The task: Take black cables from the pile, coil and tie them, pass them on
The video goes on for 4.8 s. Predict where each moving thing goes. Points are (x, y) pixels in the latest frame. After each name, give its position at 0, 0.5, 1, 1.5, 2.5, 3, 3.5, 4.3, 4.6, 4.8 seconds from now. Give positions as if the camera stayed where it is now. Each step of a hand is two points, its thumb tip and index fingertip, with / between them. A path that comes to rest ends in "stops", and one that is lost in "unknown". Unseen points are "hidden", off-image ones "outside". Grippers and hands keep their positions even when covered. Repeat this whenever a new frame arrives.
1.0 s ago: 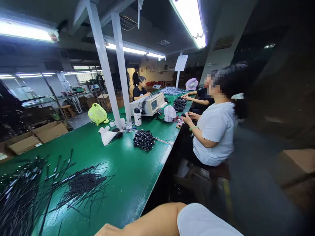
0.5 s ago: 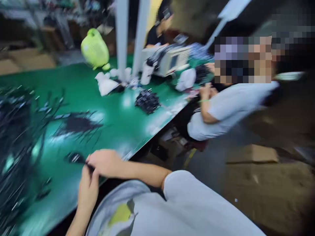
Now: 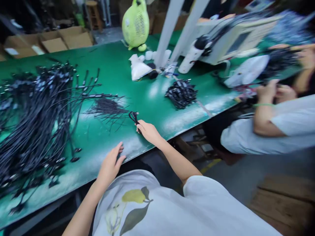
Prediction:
black cable: (135, 120) (183, 88) hidden hidden hidden hidden hidden hidden hidden hidden
black cable: hidden hidden hidden (66, 116) (39, 104) (82, 149) (50, 137) (72, 169) (81, 161) (86, 157)
left hand: (123, 156)/(122, 144) (118, 156)/(119, 150) (59, 133)/(54, 128) (57, 126)/(62, 125) outside (80, 163)/(93, 161) outside (56, 169)/(69, 157) (73, 170)/(83, 176) (78, 160)/(89, 168)
right hand: (137, 124)/(135, 126) (190, 89)/(195, 86) (131, 128)/(128, 128) (123, 130)/(119, 128) (85, 56)/(89, 62) (87, 146)/(98, 140) (112, 134)/(106, 130) (105, 169)/(110, 168) (81, 154)/(83, 149) (85, 142)/(93, 146)

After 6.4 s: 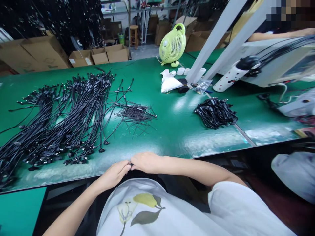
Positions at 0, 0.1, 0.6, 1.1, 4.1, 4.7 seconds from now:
black cable: (130, 164) (131, 166) (127, 146) (131, 143) (150, 143) (148, 137)
thin black twist tie: hidden hidden (148, 119) (154, 128) hidden (148, 138)
left hand: (131, 166)/(130, 173) (131, 164)/(129, 173) (127, 150)/(128, 155) (133, 145)/(136, 147) (168, 147)/(167, 139) (144, 156)/(143, 142)
right hand: (131, 170)/(134, 165) (131, 169)/(134, 166) (150, 120)/(152, 119) (156, 128)/(155, 130) (151, 146)/(148, 144) (148, 142)/(147, 142)

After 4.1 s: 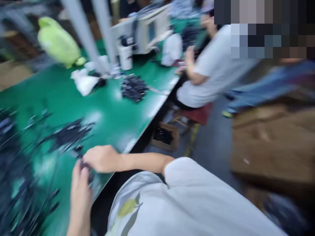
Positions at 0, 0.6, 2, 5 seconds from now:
black cable: (84, 164) (88, 155) hidden hidden
black cable: hidden hidden (22, 174) (81, 205)
left hand: (103, 151)/(103, 143) (89, 180)/(83, 165) outside (80, 200)/(96, 197)
right hand: (86, 165)/(84, 165) (89, 160)/(91, 159) (20, 112)/(32, 112) (55, 185)/(65, 195)

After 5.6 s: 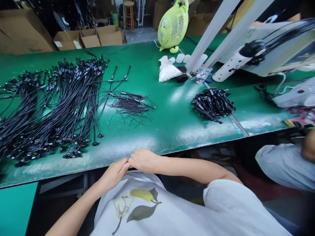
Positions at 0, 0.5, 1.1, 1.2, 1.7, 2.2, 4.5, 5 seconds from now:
black cable: (129, 161) (126, 153) (125, 154) (125, 153) (123, 154) (108, 151) hidden hidden
thin black twist tie: hidden hidden hidden hidden (142, 100) (140, 107) hidden hidden
left hand: (130, 163)/(127, 172) (125, 155)/(127, 161) (125, 154)/(128, 159) (126, 154)/(129, 159) (121, 155)/(126, 160) (105, 151)/(114, 152) unknown
right hand: (130, 165)/(133, 164) (153, 105)/(151, 104) (147, 100)/(149, 97) (144, 100)/(145, 97) (144, 100)/(144, 102) (139, 107)/(140, 108) unknown

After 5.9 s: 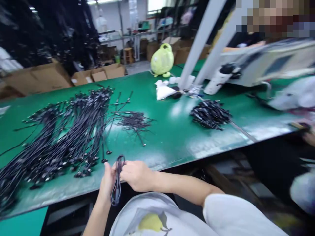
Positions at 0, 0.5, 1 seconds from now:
black cable: (118, 180) (146, 147) (150, 143)
thin black twist tie: (119, 178) (146, 147) (150, 144)
left hand: (109, 161)/(126, 165) (147, 158)/(143, 149) (155, 165)/(150, 148)
right hand: (123, 174)/(124, 177) (148, 148)/(148, 153) (155, 146)/(153, 148)

